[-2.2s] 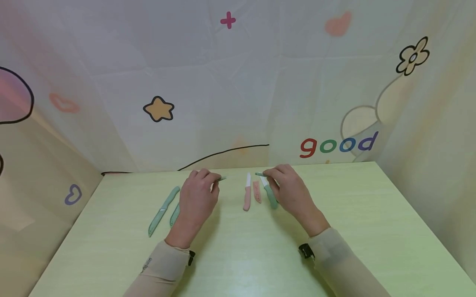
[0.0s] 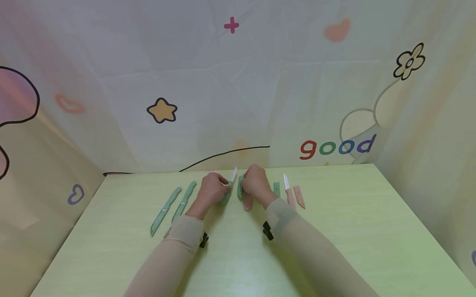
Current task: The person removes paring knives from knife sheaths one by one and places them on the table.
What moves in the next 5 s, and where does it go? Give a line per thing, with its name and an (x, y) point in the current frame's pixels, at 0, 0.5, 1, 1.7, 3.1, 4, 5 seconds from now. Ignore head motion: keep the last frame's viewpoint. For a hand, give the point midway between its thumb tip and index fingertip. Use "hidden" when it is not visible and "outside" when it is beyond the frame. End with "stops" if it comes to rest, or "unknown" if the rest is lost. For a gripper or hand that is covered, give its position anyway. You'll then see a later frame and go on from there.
green paring knife with white blade: (188, 193) (188, 193) (188, 193) (188, 193) (188, 193) (188, 193) (196, 185)
left hand: (233, 183) (233, 186) (233, 187) (232, 187) (221, 184) (196, 181) (196, 184)
right hand: (250, 183) (245, 187) (244, 186) (244, 185) (244, 192) (227, 199) (211, 204)

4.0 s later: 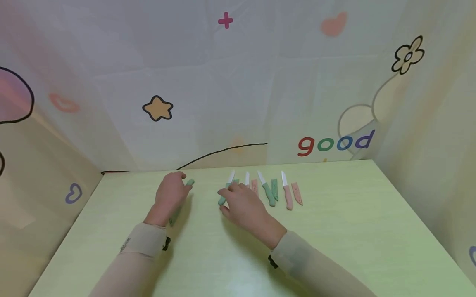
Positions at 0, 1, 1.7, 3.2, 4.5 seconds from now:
green paring knife with white blade: (190, 184) (190, 184) (190, 186) (203, 188) (225, 189)
green knife sheath: (174, 218) (178, 212) (178, 213) (209, 212) (245, 195)
left hand: (193, 179) (194, 182) (192, 187) (208, 178) (231, 183)
right hand: (224, 197) (208, 201) (204, 203) (212, 203) (250, 193)

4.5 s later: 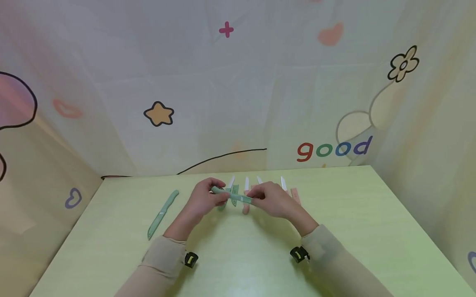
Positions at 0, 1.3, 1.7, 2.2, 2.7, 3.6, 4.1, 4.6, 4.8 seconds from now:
green paring knife with white blade: (225, 193) (239, 185) (239, 184) (239, 183) (239, 182) (238, 182) stops
green knife sheath: (245, 200) (250, 185) (249, 183) (248, 182) (248, 182) (251, 181) stops
right hand: (249, 197) (255, 184) (254, 183) (254, 183) (255, 182) (257, 183) stops

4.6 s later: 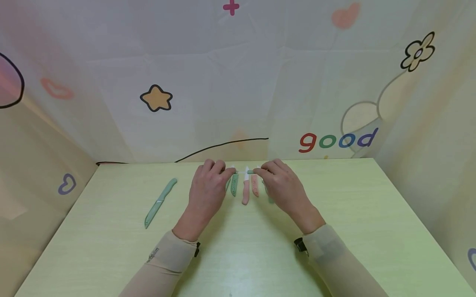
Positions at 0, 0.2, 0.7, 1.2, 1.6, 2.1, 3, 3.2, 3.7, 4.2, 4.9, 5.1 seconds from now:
green paring knife with white blade: (237, 172) (236, 172) (235, 171) (233, 171) (232, 170) (230, 170) (225, 167) (221, 165) (214, 164) (207, 164) (203, 165) (204, 167)
green knife sheath: (253, 172) (253, 172) (254, 171) (255, 171) (256, 170) (257, 169) (259, 168) (257, 169) (250, 169) (236, 164) (222, 170) (219, 173)
left hand: (229, 170) (229, 170) (230, 170) (228, 169) (227, 169) (225, 168) (222, 165) (219, 165) (213, 166) (207, 166) stops
right hand: (260, 173) (260, 173) (261, 172) (262, 171) (263, 171) (265, 171) (265, 170) (263, 170) (255, 171) (240, 165) (228, 164) (225, 166)

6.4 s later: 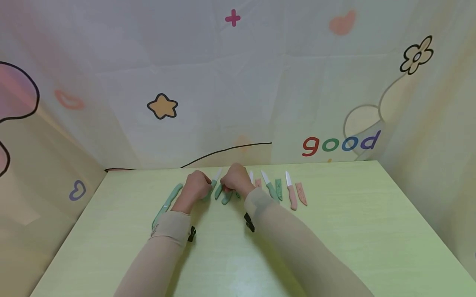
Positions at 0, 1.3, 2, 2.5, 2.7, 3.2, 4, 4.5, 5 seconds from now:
green knife sheath: (158, 217) (158, 217) (158, 217) (158, 217) (158, 217) (158, 217) (165, 213) (166, 219) (176, 220)
left hand: (215, 182) (211, 180) (200, 174) (189, 176) (185, 178) (182, 183) (183, 187) (185, 187) (190, 185)
right hand: (230, 183) (228, 181) (224, 180) (215, 189) (209, 195) (199, 203) (192, 208) (189, 210) (186, 211)

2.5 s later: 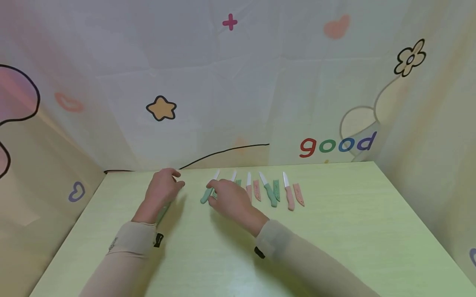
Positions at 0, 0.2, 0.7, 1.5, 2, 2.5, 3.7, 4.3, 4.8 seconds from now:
green paring knife with white blade: (167, 205) (167, 205) (167, 205) (176, 193) (175, 196) (179, 196) (191, 190) (203, 189) (213, 192)
green knife sheath: (161, 216) (161, 216) (161, 216) (163, 213) (164, 220) (174, 220) (199, 212) (219, 209) (234, 207)
left hand: (187, 177) (184, 179) (181, 184) (182, 188) (184, 188) (188, 186) (196, 179) (207, 181) (216, 184)
right hand: (213, 190) (207, 196) (198, 204) (191, 208) (188, 210) (184, 212) (203, 205) (221, 202) (234, 201)

